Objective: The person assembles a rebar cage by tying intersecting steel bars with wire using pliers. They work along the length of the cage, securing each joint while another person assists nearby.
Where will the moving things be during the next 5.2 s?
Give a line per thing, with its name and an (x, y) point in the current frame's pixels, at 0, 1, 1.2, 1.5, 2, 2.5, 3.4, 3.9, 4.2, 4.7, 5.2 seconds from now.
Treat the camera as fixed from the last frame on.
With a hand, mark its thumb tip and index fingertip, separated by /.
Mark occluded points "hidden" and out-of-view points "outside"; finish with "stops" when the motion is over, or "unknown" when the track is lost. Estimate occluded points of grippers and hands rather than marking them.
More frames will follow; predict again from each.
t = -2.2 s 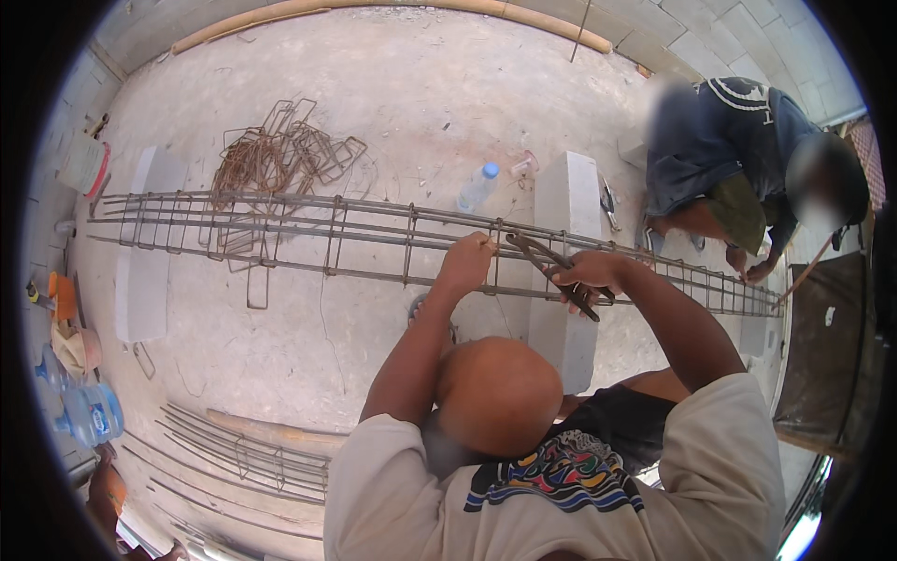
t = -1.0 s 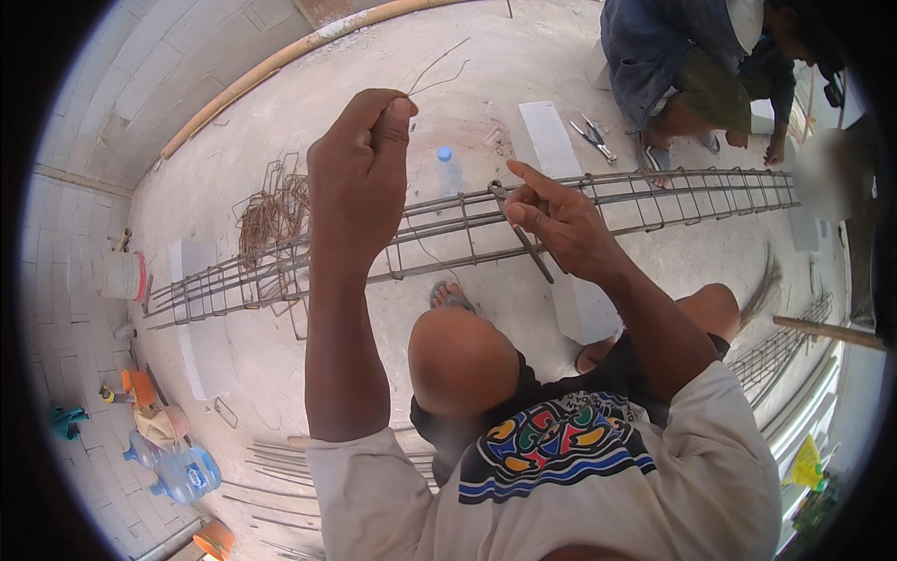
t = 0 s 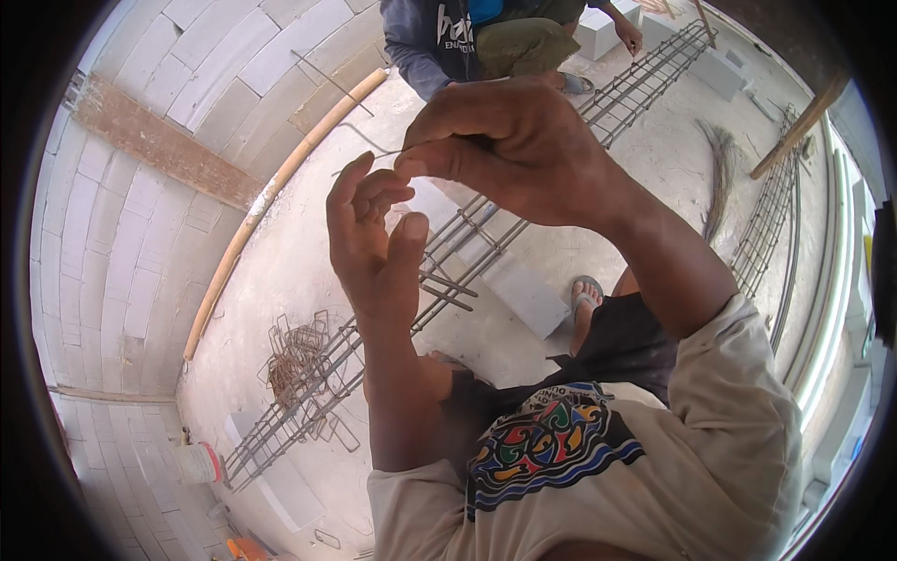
thin tie wire: (387, 153) (478, 179) (489, 150) (516, 171) (532, 183) (530, 196) (522, 196) (524, 199) (522, 193) (512, 197) (511, 195)
left hand: (405, 191)/(376, 158) (418, 165)/(434, 149) (449, 126)/(456, 124) (486, 188)/(486, 185) (509, 170)/(512, 169) (515, 186)/(512, 190) (513, 200)/(509, 202) (527, 214)/(524, 210) (521, 192)/(509, 187) (518, 202)/(510, 198) (514, 196)/(500, 194)
right hand: (424, 155)/(420, 155) (505, 189)/(491, 182) (516, 161)/(506, 155) (546, 172)/(540, 176) (551, 193)/(553, 196) (546, 199)/(547, 199) (537, 203)/(537, 205) (525, 195)/(534, 198) (525, 197)/(533, 201) (522, 197)/(526, 203) (522, 199)/(527, 205)

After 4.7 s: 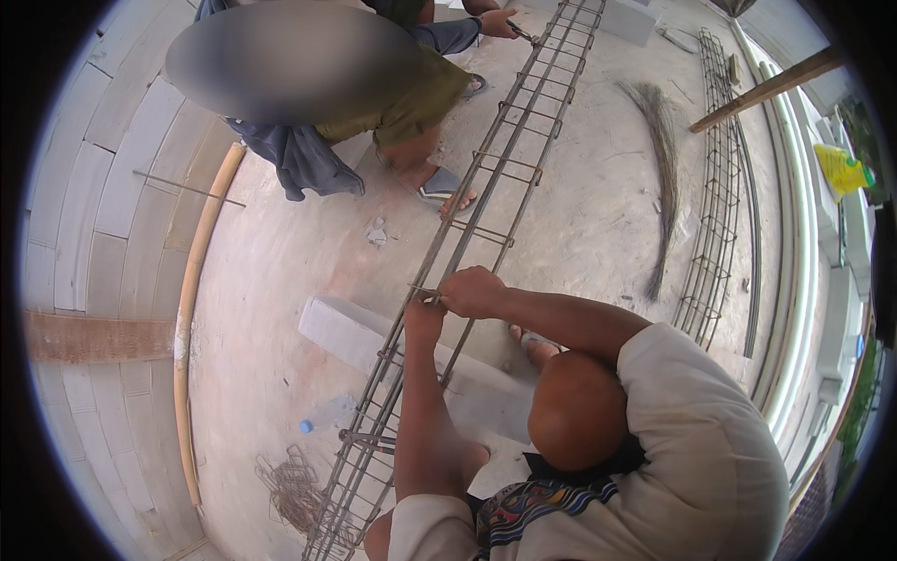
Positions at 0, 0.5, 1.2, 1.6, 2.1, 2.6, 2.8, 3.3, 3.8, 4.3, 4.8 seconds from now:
dark steel pliers: (373, 442) (373, 442) (373, 442) (373, 442) (373, 442) (373, 442) (373, 442) (383, 432) (423, 285) (437, 279) (430, 278)
thin tie wire: (435, 297) (432, 297) (440, 294) (454, 286) (443, 282) (445, 295) (365, 375) hidden hidden hidden hidden
left hand: (443, 302)/(431, 293) (436, 300)/(417, 295) (436, 293)/(433, 289) (441, 304)/(440, 290) (447, 290)/(442, 287) (435, 305)/(428, 294) (312, 363)/(305, 346) (280, 466)/(275, 446) (304, 460)/(298, 436) (348, 407)/(342, 385) (479, 300)/(430, 281)
right hand: (446, 300)/(453, 300) (448, 301)/(455, 303) (449, 298)/(456, 297) (476, 275)/(479, 271) (442, 268)/(446, 263) (462, 305)/(469, 296) (432, 375)/(419, 349) (400, 431)/(400, 412) (463, 261)/(455, 255) (479, 252)/(468, 238) (471, 253)/(466, 240)

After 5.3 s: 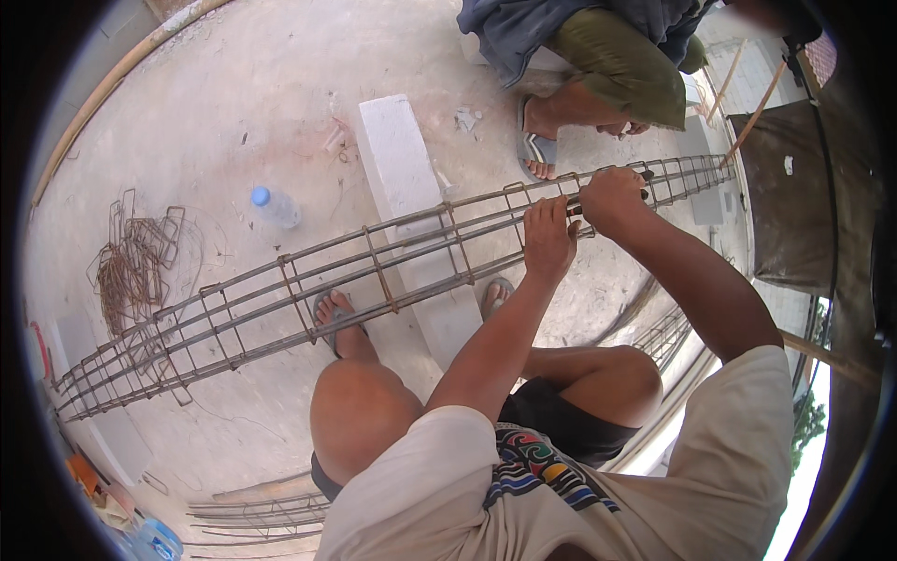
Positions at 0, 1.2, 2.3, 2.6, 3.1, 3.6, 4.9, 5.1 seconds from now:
dark steel pliers: (576, 206) (597, 236) (607, 226) (603, 215) (603, 214) (611, 231) (499, 244) (417, 285)
thin tie wire: hidden hidden hidden hidden hidden hidden (534, 236) (503, 193)
left hand: (574, 225)/(564, 197) (592, 245)/(594, 214) (597, 231)/(595, 213) (595, 223)/(595, 201) (599, 220)/(595, 200) (603, 237)/(600, 213) (518, 209)/(487, 194) (428, 268)/(400, 202)
right hand: (601, 211)/(604, 203) (603, 248)/(616, 246) (617, 245)/(629, 230) (628, 223)/(627, 211) (617, 228)/(621, 205) (613, 250)/(627, 258) (541, 263)/(517, 239) (545, 230)/(528, 215)

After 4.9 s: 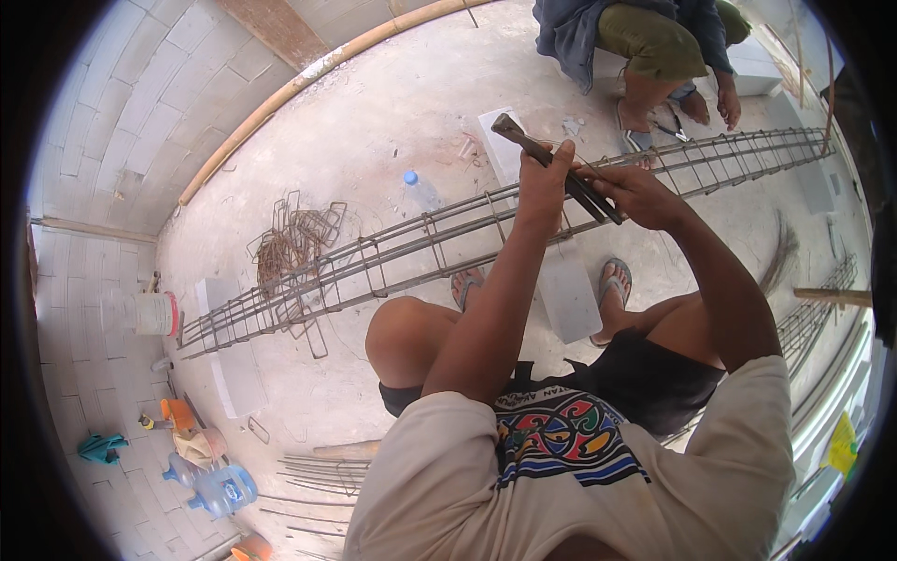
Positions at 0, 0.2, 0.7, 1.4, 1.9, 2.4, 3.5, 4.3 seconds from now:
dark steel pliers: (558, 168) (517, 215) (472, 244) (476, 211) stops
thin tie wire: (589, 167) (559, 140) (661, 156) (627, 158) (634, 167) (638, 168) (603, 169) (595, 175)
left hand: (565, 144)/(553, 145) (523, 201)/(504, 164) (474, 212)/(433, 197) (614, 149)/(609, 152) (617, 157)/(611, 169) (598, 142)/(588, 144) (602, 149)/(599, 153) (597, 183)/(590, 170)
right hand: (595, 184)/(581, 174) (592, 159)/(587, 158) (659, 174)/(659, 182) (651, 171)/(645, 167) (653, 176)/(651, 178) (660, 187)/(662, 190) (609, 181)/(611, 187) (603, 178)/(610, 184)

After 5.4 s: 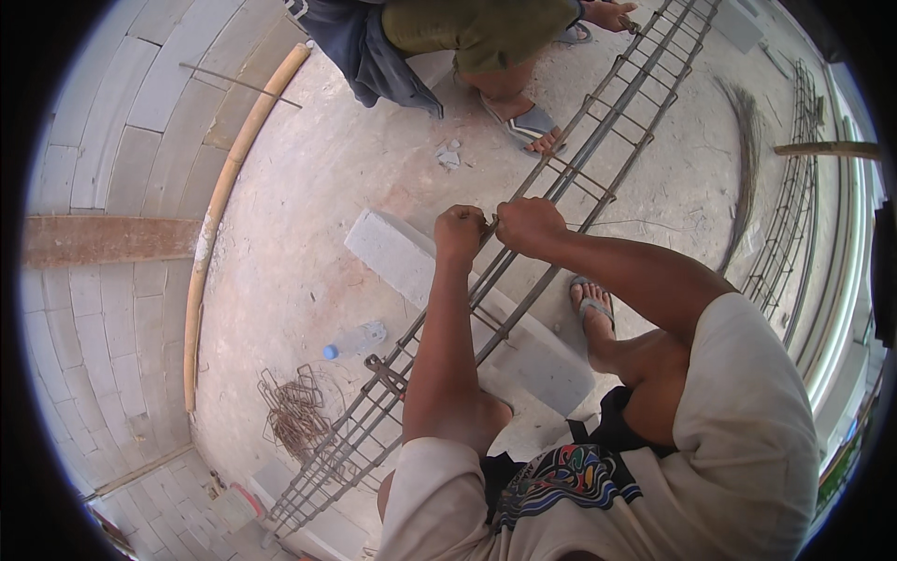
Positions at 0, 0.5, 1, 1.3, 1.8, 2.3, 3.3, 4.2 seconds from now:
dark steel pliers: (391, 379) (391, 379) (391, 379) (391, 379) (391, 379) (391, 379) (397, 386) (540, 184)
thin tie wire: (492, 222) (492, 220) (492, 218) (500, 215) (479, 205) (495, 208) hidden (488, 191)
left hand: (480, 218)/(482, 214) (478, 218)/(481, 217) (481, 213)/(482, 211) (492, 214)/(491, 209) (500, 217)/(476, 198) (485, 219)/(477, 207) (374, 376)/(377, 348) (474, 179)/(477, 185)
right hand: (508, 228)/(510, 224) (505, 229)/(510, 224) (502, 227)/(512, 223) (515, 221)/(520, 217) (498, 206)/(494, 199) (499, 214)/(508, 202) (439, 389)/(446, 365) (581, 169)/(563, 157)

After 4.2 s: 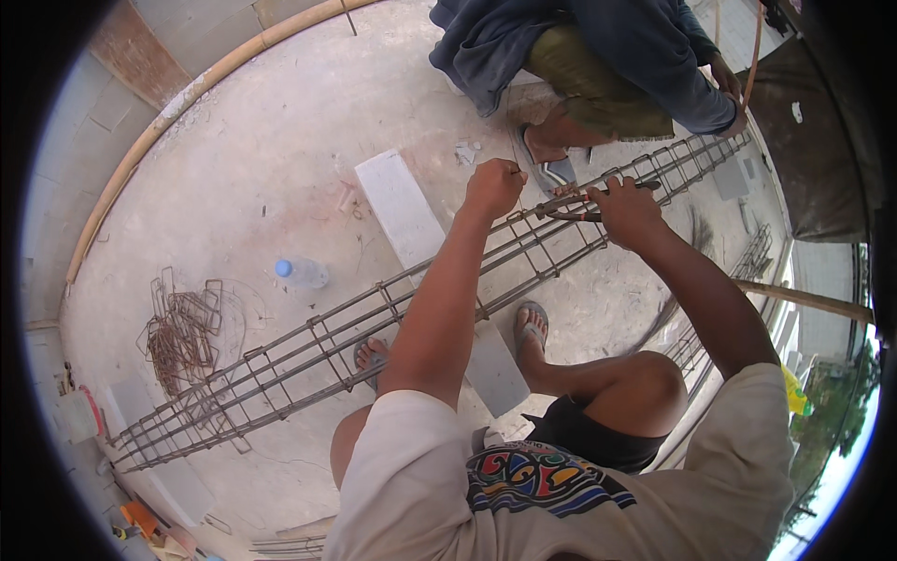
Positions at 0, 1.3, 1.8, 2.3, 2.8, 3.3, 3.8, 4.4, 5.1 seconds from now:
dark steel pliers: (589, 206) (537, 184) (539, 183) (541, 183) (557, 175) (571, 193) (560, 187) (594, 206) (439, 259)
thin tie wire: (530, 192) hidden hidden hidden hidden hidden hidden hidden (477, 264)
left hand: (527, 177)/(521, 183) (549, 193)/(543, 168) (564, 183)/(552, 171) (569, 190)/(542, 165) (565, 187)/(550, 160) (590, 190)/(572, 176) (579, 193)/(562, 167) (543, 196)/(538, 157) (446, 236)/(430, 203)
right hand: (610, 213)/(599, 199) (556, 177)/(555, 173) (536, 175)/(523, 163) (555, 200)/(552, 188) (572, 158)/(565, 148) (599, 202)/(612, 195) (593, 188)/(594, 179) (615, 207)/(613, 204) (493, 269)/(491, 265)

